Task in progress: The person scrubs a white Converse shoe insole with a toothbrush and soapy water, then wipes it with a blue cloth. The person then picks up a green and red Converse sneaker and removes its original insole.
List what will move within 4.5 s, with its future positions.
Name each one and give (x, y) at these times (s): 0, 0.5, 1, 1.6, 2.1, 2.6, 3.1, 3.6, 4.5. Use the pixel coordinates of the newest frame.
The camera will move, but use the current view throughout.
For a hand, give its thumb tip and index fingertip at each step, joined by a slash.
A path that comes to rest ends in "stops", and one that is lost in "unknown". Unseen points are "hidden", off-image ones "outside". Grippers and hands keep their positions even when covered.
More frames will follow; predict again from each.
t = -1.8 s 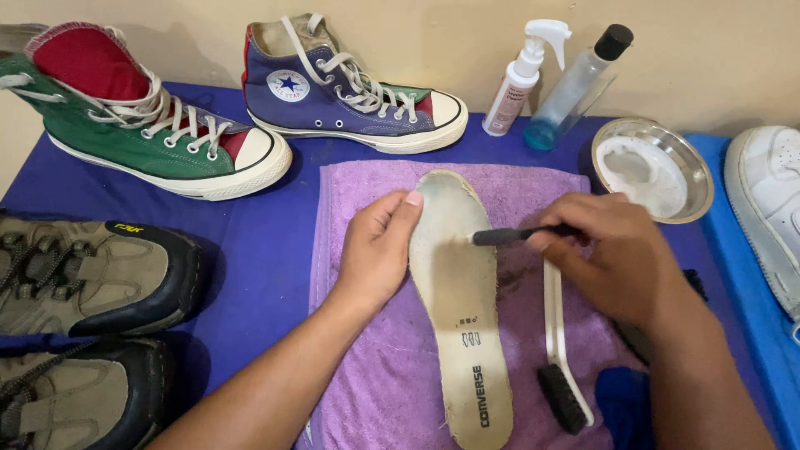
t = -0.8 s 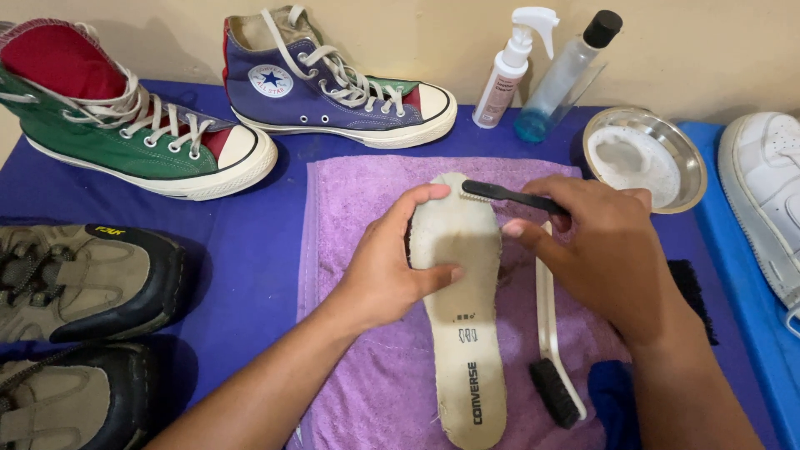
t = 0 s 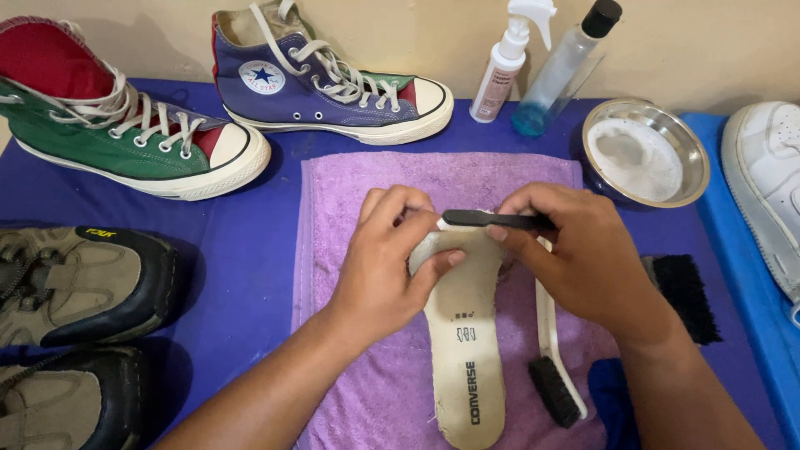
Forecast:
black toothbrush with white bristles: (510, 221) (502, 274) (507, 317) (508, 308) (505, 309) (510, 291) (661, 153) (640, 179) (548, 211)
left hand: (462, 250)/(448, 231) (464, 251)/(443, 255) (472, 268)/(457, 238) (468, 253)/(455, 246) (472, 257)/(453, 251) (470, 255)/(459, 253) stops
right hand: (493, 228)/(501, 229) (477, 257)/(473, 228) (491, 251)/(477, 234) (483, 266)/(472, 236) (483, 264)/(469, 241) (486, 251)/(470, 246) (671, 181)/(676, 158) (674, 207)/(645, 170) (565, 208)/(546, 214)

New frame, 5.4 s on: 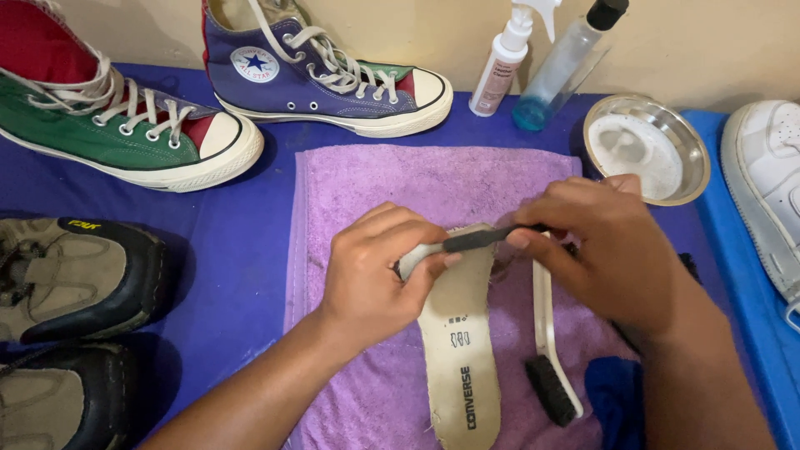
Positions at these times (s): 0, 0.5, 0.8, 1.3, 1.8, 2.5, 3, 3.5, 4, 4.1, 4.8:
black toothbrush with white bristles: (510, 234) (557, 188) (541, 186) (506, 204) (525, 188) (523, 217) (501, 217) (528, 213) (571, 185) (578, 186) (503, 231)
left hand: (459, 249)/(446, 245) (461, 247)/(449, 246) (465, 253)/(448, 251) (458, 248)/(452, 245) (462, 249)/(449, 248) (463, 251)/(452, 249) (457, 250)/(463, 250) (466, 255)/(466, 258) (468, 255)/(462, 255) (466, 255)/(461, 254) (458, 251)/(464, 247)
right hand: (512, 235)/(508, 237) (577, 184)/(571, 198) (558, 191)/(542, 178) (518, 207)/(502, 195) (529, 195)/(511, 180) (484, 228)/(483, 211) (448, 239)/(463, 227) (478, 218)/(482, 233) (541, 197)/(551, 174) (537, 188)/(553, 201) (473, 247)/(468, 210)

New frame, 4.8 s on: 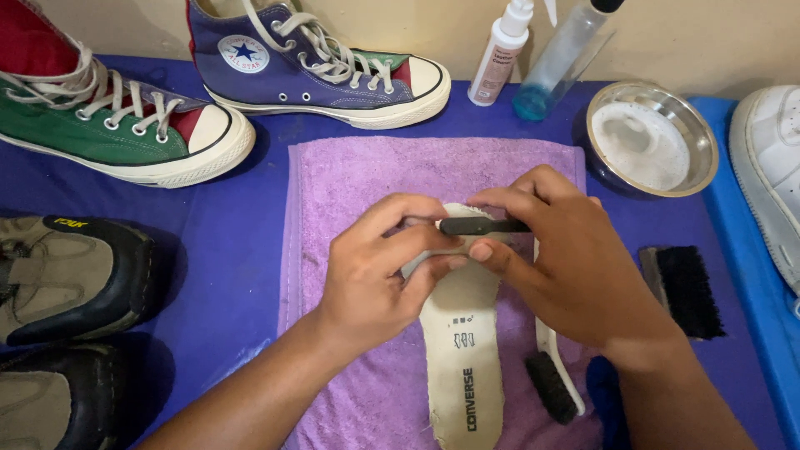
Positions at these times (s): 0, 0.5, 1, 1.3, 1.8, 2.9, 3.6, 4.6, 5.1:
black toothbrush with white bristles: (502, 226) (511, 217) (546, 200) (568, 172) (533, 211) (547, 225) (659, 181) (570, 191) (605, 216)
left hand: (455, 248)/(462, 244) (459, 249)/(452, 245) (458, 247)/(454, 248) (461, 247)/(451, 248) (464, 255)/(455, 254) (460, 257)/(459, 264) stops
right hand: (472, 243)/(466, 204) (476, 236)/(475, 201) (522, 198)/(511, 190) (569, 172)/(536, 181) (490, 227)/(486, 222) (486, 234)/(493, 246) (564, 181)/(560, 199) (589, 205)/(537, 181) (511, 201)/(511, 186)

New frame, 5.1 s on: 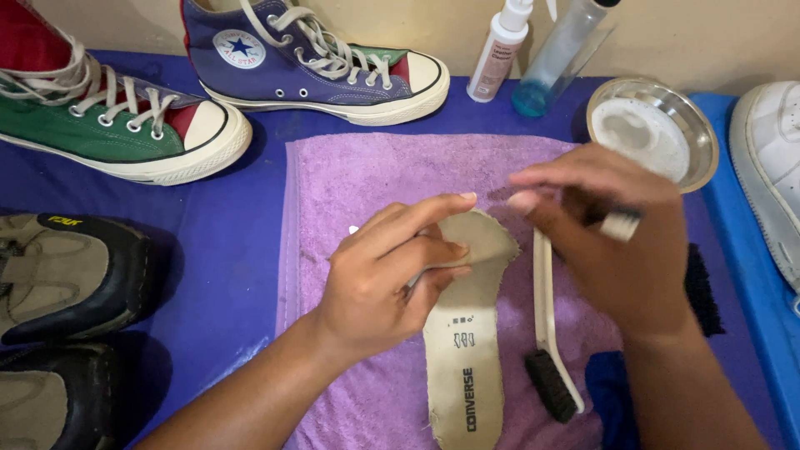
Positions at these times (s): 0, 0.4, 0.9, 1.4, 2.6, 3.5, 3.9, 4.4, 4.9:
black toothbrush with white bristles: (606, 212) (572, 232) (600, 155) (681, 149) (712, 125) (565, 195) (531, 224) (519, 230) (500, 236)
left hand: (464, 256)/(456, 260) (466, 256)/(458, 262) (461, 251)/(453, 243) (459, 250)/(449, 238) (458, 251)/(460, 238) (458, 247)/(457, 239) (462, 251)/(459, 238) (459, 250)/(455, 238) (423, 256)/(454, 240)
right hand: (511, 197)/(511, 182) (483, 202)/(482, 201) (573, 179)/(594, 144) (703, 167)/(692, 142) (730, 146)/(717, 126) (574, 189)/(578, 211) (531, 223)/(543, 227) (513, 237)/(523, 220) (487, 247)/(501, 229)

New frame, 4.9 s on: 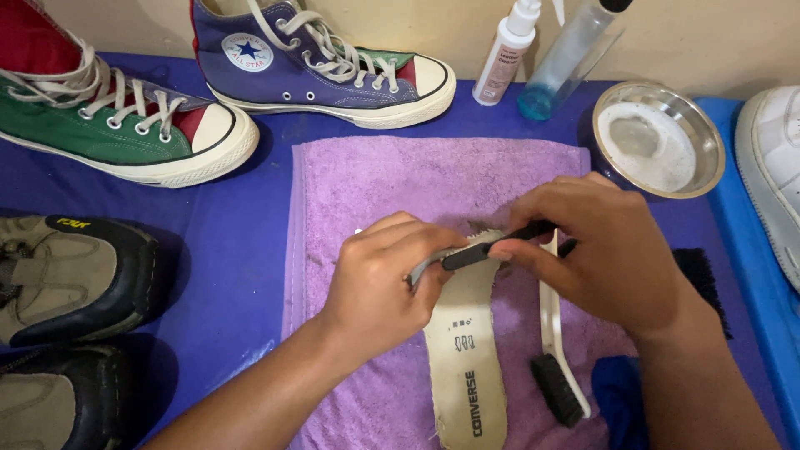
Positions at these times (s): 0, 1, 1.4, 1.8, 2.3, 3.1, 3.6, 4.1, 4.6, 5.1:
black toothbrush with white bristles: (505, 241) (526, 223) (532, 221) (503, 241) (538, 216) (525, 239) (544, 221) (527, 236) (509, 246) (496, 251)
left hand: (429, 261)/(460, 245) (464, 253)/(462, 243) (464, 256)/(462, 243) (434, 256)/(460, 245) (469, 257)/(465, 244) (458, 255)/(462, 244) (473, 268)/(467, 242) (471, 260)/(466, 241) (436, 254)/(467, 245) (421, 257)/(463, 246)
right hand: (492, 252)/(506, 234) (506, 236)/(541, 217) (509, 241)/(550, 218) (482, 259)/(526, 239) (514, 231)/(555, 212) (500, 258)/(553, 237) (520, 240)/(567, 221) (503, 254)/(556, 234) (492, 266)/(536, 244) (476, 265)/(509, 244)

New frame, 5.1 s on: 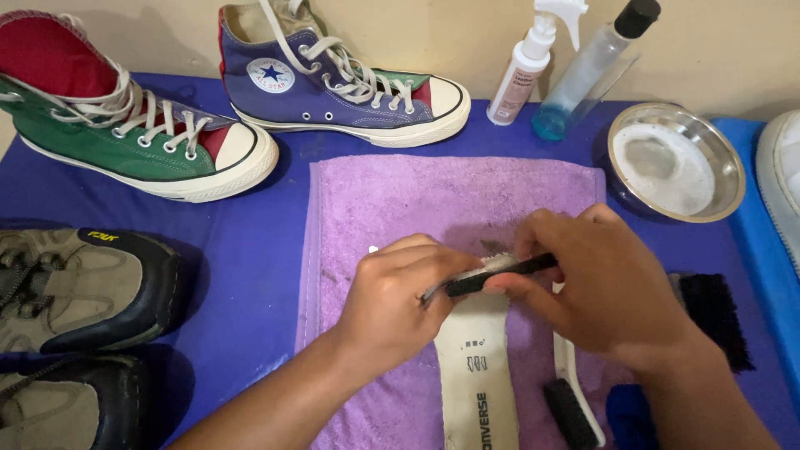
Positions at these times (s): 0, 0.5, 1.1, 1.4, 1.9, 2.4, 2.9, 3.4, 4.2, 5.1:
black toothbrush with white bristles: (510, 271) (533, 258) (545, 261) (555, 262) (516, 273) (585, 226) (577, 235) (549, 245) (702, 161) (738, 157)
left hand: (434, 276)/(477, 267) (483, 280)/(481, 264) (485, 280)/(481, 265) (486, 280)/(483, 265) (437, 278)/(480, 261) (485, 279)/(473, 253) (481, 273)/(457, 200) (443, 239)/(441, 249) (429, 225)/(435, 243) (432, 225)/(436, 247)
right hand: (489, 285)/(523, 264) (515, 269)/(547, 245) (531, 272)/(570, 263) (540, 272)/(577, 265) (504, 285)/(535, 279) (555, 251)/(584, 230) (512, 257)/(556, 249) (518, 260)/(535, 229) (703, 179)/(712, 166) (771, 183)/(748, 169)

